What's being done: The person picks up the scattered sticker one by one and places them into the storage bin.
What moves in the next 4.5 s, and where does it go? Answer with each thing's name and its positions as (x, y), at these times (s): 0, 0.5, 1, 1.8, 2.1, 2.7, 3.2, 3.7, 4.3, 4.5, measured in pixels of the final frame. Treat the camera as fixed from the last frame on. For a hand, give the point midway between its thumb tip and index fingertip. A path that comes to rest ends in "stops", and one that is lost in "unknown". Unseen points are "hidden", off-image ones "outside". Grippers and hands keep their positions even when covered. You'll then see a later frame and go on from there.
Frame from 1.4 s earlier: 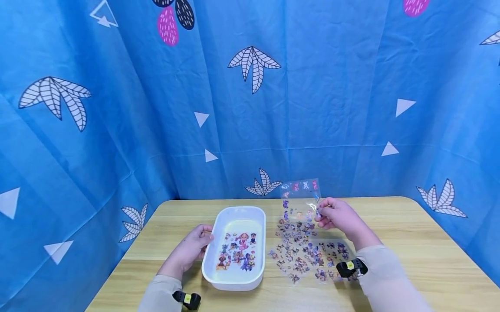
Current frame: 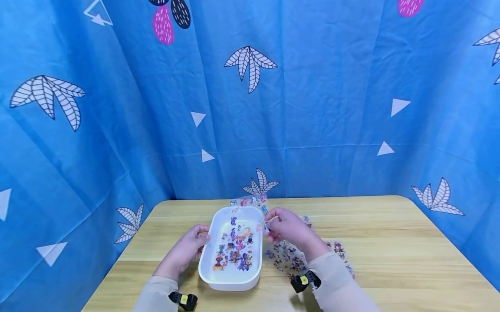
clear sticker sheet with colorful ponies: (248, 218) (241, 229) (237, 237) (234, 250) stops
right hand: (264, 224) (252, 231) (246, 236) (248, 238) (253, 235) (265, 229) (276, 222) (292, 216) (309, 214) (320, 216)

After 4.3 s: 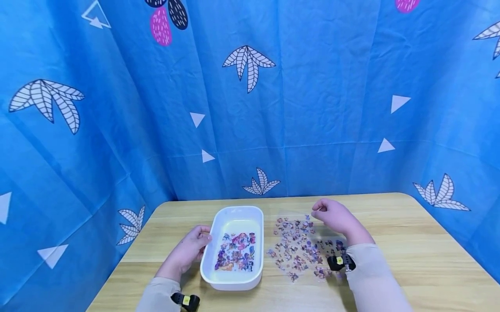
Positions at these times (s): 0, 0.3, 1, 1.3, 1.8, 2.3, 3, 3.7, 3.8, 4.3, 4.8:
clear sticker sheet with small cartoon figures: (330, 258) (330, 258) (330, 258) (330, 258) (330, 257) (325, 253) (322, 248) (327, 236) (328, 236) (324, 225) (315, 221)
right hand: (310, 213) (322, 215) (335, 239) (334, 241) (336, 245) (336, 243) (337, 243) (345, 235) (346, 235) (345, 226) (337, 222)

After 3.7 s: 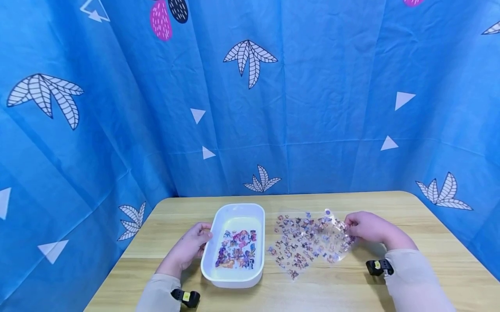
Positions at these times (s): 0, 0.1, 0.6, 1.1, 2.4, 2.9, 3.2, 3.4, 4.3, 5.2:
clear sticker sheet with small cartoon figures: (329, 237) (330, 236) (326, 224) (317, 220) (293, 215) (285, 215) (276, 218) (270, 218) (246, 227) (239, 236)
right hand: (346, 234) (347, 233) (346, 225) (338, 221) (309, 219) (301, 220) (292, 223) (285, 222) (262, 227) (251, 231)

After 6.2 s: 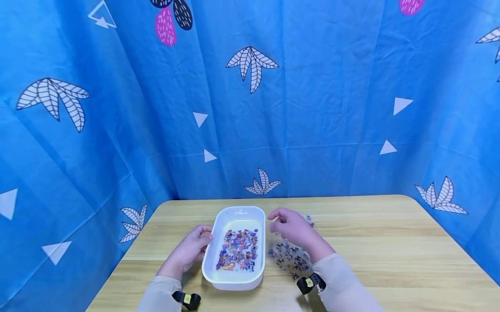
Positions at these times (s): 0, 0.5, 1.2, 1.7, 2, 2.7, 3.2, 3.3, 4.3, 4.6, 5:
right hand: (266, 224) (276, 220) (285, 218) (296, 214) (300, 212) (304, 214) (306, 219) (306, 220) (307, 221) (310, 222) (314, 219)

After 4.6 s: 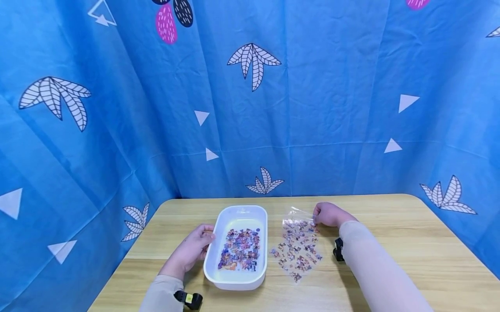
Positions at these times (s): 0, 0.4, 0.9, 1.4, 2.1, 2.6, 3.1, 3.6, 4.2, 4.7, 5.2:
clear sticker sheet with small cartoon figures: (299, 227) (303, 229) (304, 229) (303, 223) (308, 218) (306, 211) (293, 216) (276, 222) (261, 225) (249, 231) (245, 238)
right hand: (313, 221) (317, 219) (317, 218) (317, 215) (321, 209) (320, 200) (306, 205) (289, 210) (276, 211) (267, 215) (263, 219)

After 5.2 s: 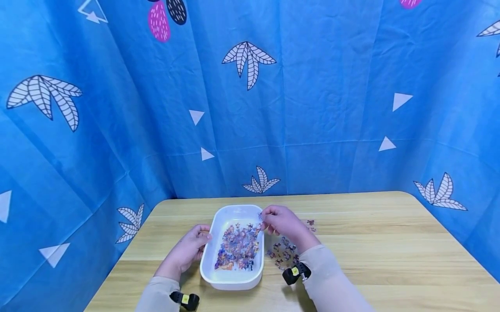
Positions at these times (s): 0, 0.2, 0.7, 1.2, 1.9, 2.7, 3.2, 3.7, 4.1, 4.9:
clear sticker sheet with small cartoon figures: (241, 237) (240, 238) (239, 241) (236, 248) stops
right hand: (259, 218) (257, 219) (254, 222) (256, 221) (269, 215) (284, 211) (297, 210) (306, 211) (308, 214) (307, 222)

